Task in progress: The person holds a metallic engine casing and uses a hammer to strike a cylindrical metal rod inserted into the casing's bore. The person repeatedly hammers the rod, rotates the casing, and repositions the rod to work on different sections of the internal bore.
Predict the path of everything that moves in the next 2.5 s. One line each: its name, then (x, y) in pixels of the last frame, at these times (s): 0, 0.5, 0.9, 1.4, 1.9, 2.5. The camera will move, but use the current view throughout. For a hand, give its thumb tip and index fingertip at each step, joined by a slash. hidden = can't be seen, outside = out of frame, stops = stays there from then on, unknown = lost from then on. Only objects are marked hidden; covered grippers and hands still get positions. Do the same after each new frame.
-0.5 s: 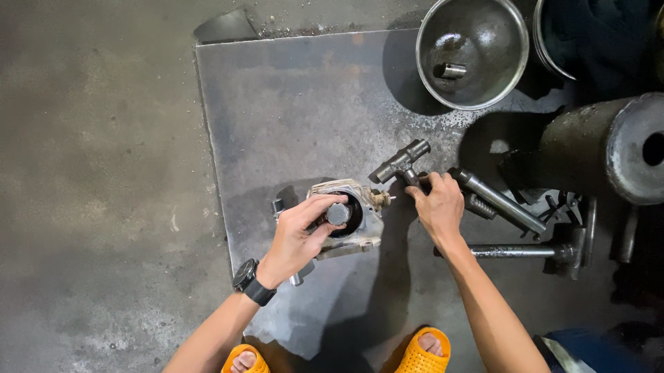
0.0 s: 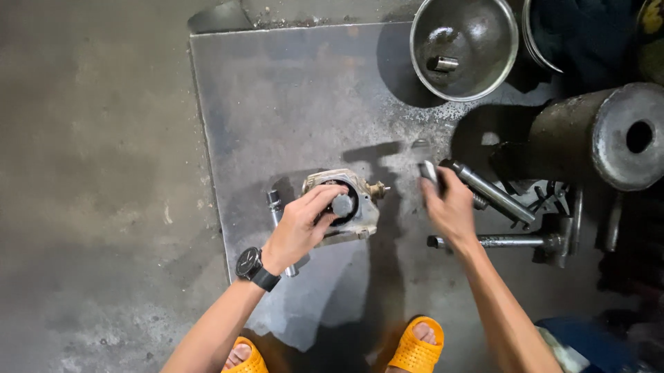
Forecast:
steel hammer with cylindrical head: (428, 172) (367, 217) (369, 220) (400, 235) (390, 243) (382, 240)
right hand: (422, 184)/(427, 174) (387, 253)/(388, 212) (384, 253)/(382, 211) (404, 266)/(410, 237) (397, 274)/(406, 230) (397, 269)/(400, 228)

